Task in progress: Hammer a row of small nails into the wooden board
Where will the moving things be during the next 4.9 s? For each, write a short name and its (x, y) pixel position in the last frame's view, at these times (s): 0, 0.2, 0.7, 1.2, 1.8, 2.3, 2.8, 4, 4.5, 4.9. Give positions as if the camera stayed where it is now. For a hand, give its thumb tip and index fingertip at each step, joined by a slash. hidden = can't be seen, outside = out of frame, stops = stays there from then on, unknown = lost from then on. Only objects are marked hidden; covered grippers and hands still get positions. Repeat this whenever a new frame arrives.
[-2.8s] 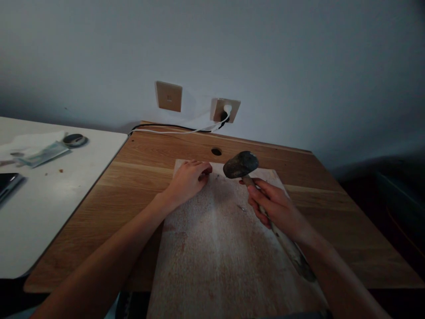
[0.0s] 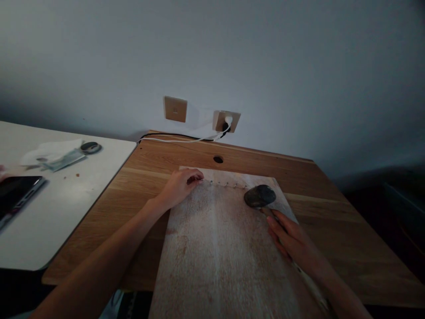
black rubber mallet with pale handle: (278, 225) (277, 226) (261, 220) (228, 200) (259, 228) (275, 247) (255, 249) (241, 252) stops
pale wooden board: (229, 241) (229, 241) (229, 241) (229, 241) (229, 241) (229, 241) (229, 241) (257, 236) (340, 240) (355, 243)
left hand: (201, 181)/(204, 182) (201, 182)/(204, 182) (199, 183)/(205, 178) (199, 186)/(203, 164) (209, 191)/(206, 171) (208, 186)/(207, 173) (208, 183)/(207, 173) (208, 244)/(211, 222) (272, 250)/(282, 247) (256, 221)/(269, 218)
right hand: (264, 217)/(266, 228) (264, 217)/(266, 228) (247, 210)/(251, 223) (214, 192)/(214, 198) (250, 226)/(246, 211) (267, 257)/(262, 241) (247, 249)/(241, 239) (336, 278)/(325, 258) outside/(416, 269) unknown

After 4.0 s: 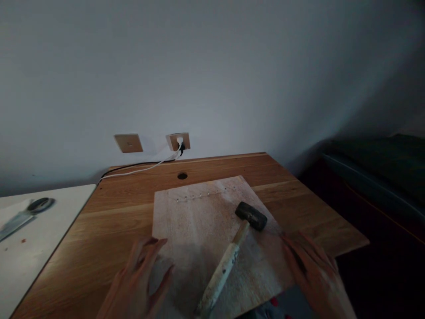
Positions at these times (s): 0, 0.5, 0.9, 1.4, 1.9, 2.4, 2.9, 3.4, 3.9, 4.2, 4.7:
pale wooden board: (214, 241) (281, 218) (285, 218) (281, 218) (235, 237) (194, 249) stops
left hand: (168, 267)/(169, 243) (230, 248)/(237, 243) (214, 226)/(225, 220) (229, 188)/(228, 179) (185, 192)/(182, 187) (152, 210)/(160, 203) (155, 203)/(159, 200) (156, 206)/(164, 208) (166, 204)/(167, 203) (164, 203)/(168, 205) (172, 204)/(166, 209)
right hand: (287, 253)/(281, 238) (357, 226)/(345, 221) unknown

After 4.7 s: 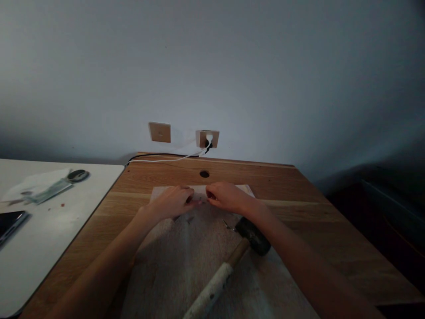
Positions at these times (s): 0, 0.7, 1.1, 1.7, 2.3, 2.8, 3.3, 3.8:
pale wooden board: (211, 249) (211, 249) (211, 249) (184, 240) (150, 237) (156, 237) (206, 250) (211, 246)
left hand: (196, 199)/(189, 203) (162, 254)/(169, 254) unknown
right hand: (208, 198)/(209, 199) (198, 198)/(200, 198) (244, 205)/(238, 197) (248, 235)/(241, 220) (223, 240)/(222, 224) (218, 241)/(216, 231) (284, 254)/(279, 245) (295, 253)/(287, 247)

